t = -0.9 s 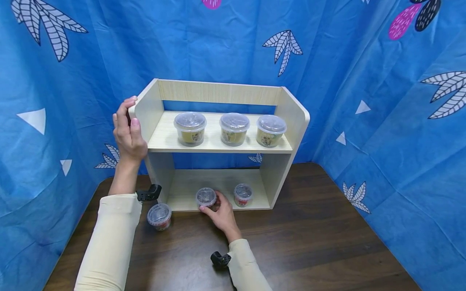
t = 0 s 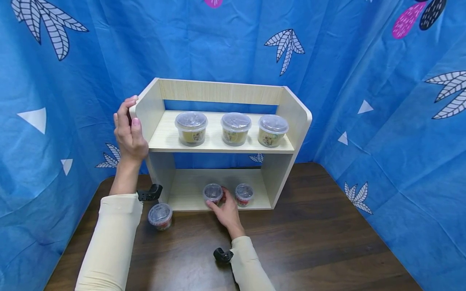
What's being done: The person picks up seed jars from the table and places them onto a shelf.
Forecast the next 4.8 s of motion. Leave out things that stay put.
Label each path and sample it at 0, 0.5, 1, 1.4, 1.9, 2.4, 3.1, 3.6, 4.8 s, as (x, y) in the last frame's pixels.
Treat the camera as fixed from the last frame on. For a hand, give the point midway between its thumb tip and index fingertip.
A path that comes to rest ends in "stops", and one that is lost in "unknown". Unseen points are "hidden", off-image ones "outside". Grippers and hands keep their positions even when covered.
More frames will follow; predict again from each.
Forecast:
right hand: (213, 196) (214, 195) (214, 195) (215, 196) (217, 201) (215, 209) (203, 216) (194, 218) (178, 220)

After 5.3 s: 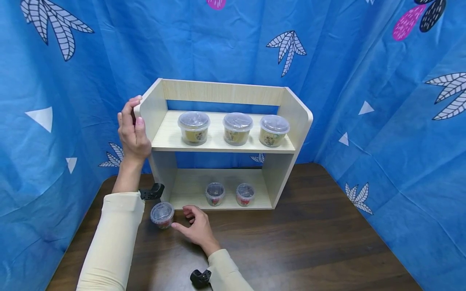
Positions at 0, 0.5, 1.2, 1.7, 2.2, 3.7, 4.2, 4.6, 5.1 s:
right hand: (176, 218) (172, 218) (168, 217) (164, 218) stops

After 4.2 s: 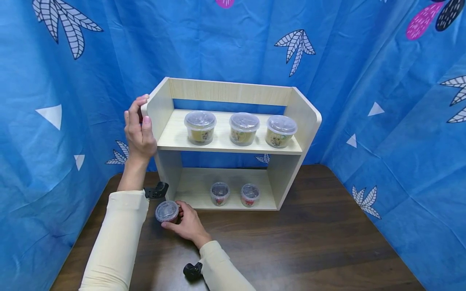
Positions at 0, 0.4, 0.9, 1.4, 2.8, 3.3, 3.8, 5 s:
small clear seed jar with red label: (168, 213) (168, 213) (169, 213) (173, 212) (183, 202) (186, 200) (187, 198) (191, 194)
right hand: (166, 215) (166, 215) (167, 215) (170, 214) (181, 204) (184, 202) (186, 199) (189, 196)

